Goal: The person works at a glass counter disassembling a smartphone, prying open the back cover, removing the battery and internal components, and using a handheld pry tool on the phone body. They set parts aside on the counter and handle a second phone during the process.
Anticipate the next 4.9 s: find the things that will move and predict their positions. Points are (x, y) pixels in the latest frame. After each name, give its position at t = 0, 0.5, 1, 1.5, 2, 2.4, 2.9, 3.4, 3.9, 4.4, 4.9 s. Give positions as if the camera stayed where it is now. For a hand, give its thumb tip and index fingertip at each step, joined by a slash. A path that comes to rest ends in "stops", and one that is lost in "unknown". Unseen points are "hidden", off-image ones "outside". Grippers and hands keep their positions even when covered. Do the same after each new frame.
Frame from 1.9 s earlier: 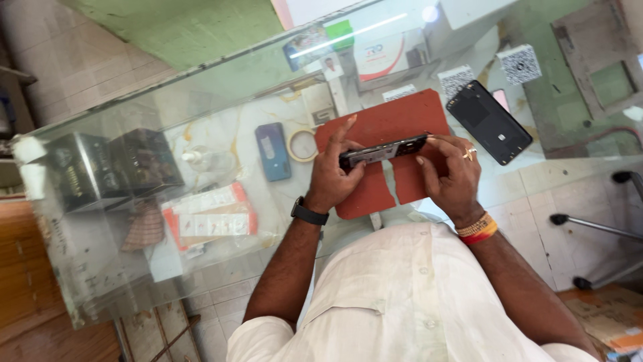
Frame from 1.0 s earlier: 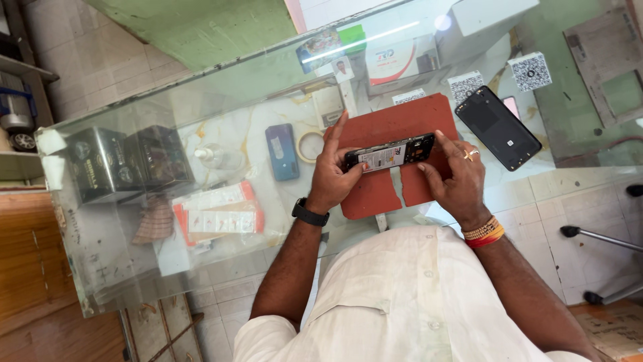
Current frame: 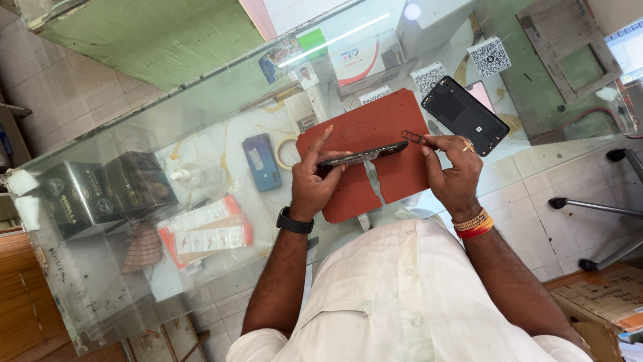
black smartphone with exposed battery: (362, 156) (343, 149) (350, 166) (353, 163) (353, 159) (427, 189) (550, 232) outside outside outside outside
small black SIM tray: (413, 137) (413, 136) (442, 125) (459, 120) (459, 120) (459, 120) hidden hidden hidden hidden hidden
left hand: (340, 165)/(328, 127) (333, 164)/(323, 148) (341, 173)/(333, 157) (355, 174)/(337, 157) (356, 164)/(339, 154) (424, 196)/(423, 176) (550, 233)/(551, 217) outside outside outside outside
right hand: (426, 145)/(429, 140) (413, 142)/(419, 132) (442, 128)/(449, 125) (577, 146)/(580, 144) (507, 212)/(501, 206) (507, 217)/(500, 214) (571, 234)/(571, 234) outside outside outside outside

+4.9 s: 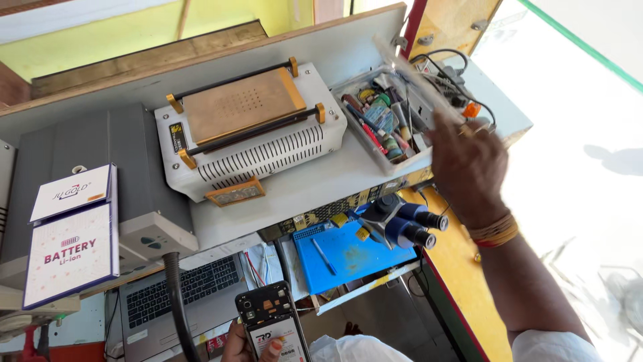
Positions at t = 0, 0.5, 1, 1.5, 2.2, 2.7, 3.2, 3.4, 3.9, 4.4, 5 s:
black smartphone with exposed battery: (274, 334) (298, 317) (284, 315) (280, 310) (317, 307) (320, 315) outside outside outside outside outside
red precision screwdriver: (368, 131) (368, 131) (366, 129) (467, 162) (502, 168) (518, 172) (491, 273) (361, 346) outside outside outside
clear plastic toolbox lid: (417, 80) (409, 115) (409, 115) (409, 115) (409, 115) (409, 115) (409, 115) hidden hidden hidden hidden
left hand: (275, 336)/(264, 316) (297, 315)/(288, 305) (287, 314)/(279, 301) (297, 307)/(289, 295) (318, 307)/(307, 298) (322, 314)/(310, 303) outside outside outside outside outside
right hand: (431, 138)/(431, 117) (358, 159)/(380, 144) (364, 138)/(373, 136) (488, 163)/(501, 157) (479, 155)/(517, 139) (486, 157)/(535, 139) (470, 266)/(480, 255) (374, 339)/(368, 328) outside outside outside

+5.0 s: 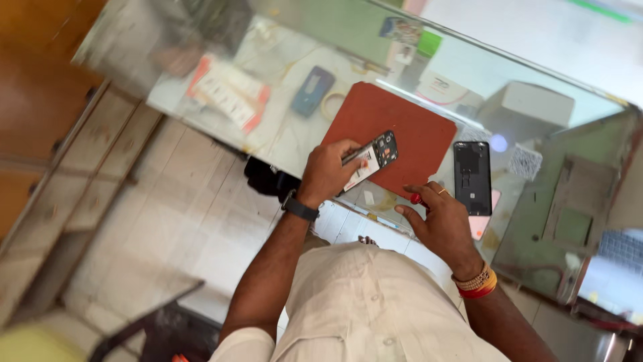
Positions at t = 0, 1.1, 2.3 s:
black smartphone with exposed battery: (366, 162) (386, 143) (399, 139)
red precision screwdriver: (414, 199) (394, 161) (403, 141)
left hand: (360, 161)/(356, 148) (381, 156)/(374, 143) (360, 149)/(380, 112)
right hand: (397, 208)/(405, 189) (375, 168)/(406, 143) (398, 147)/(418, 122)

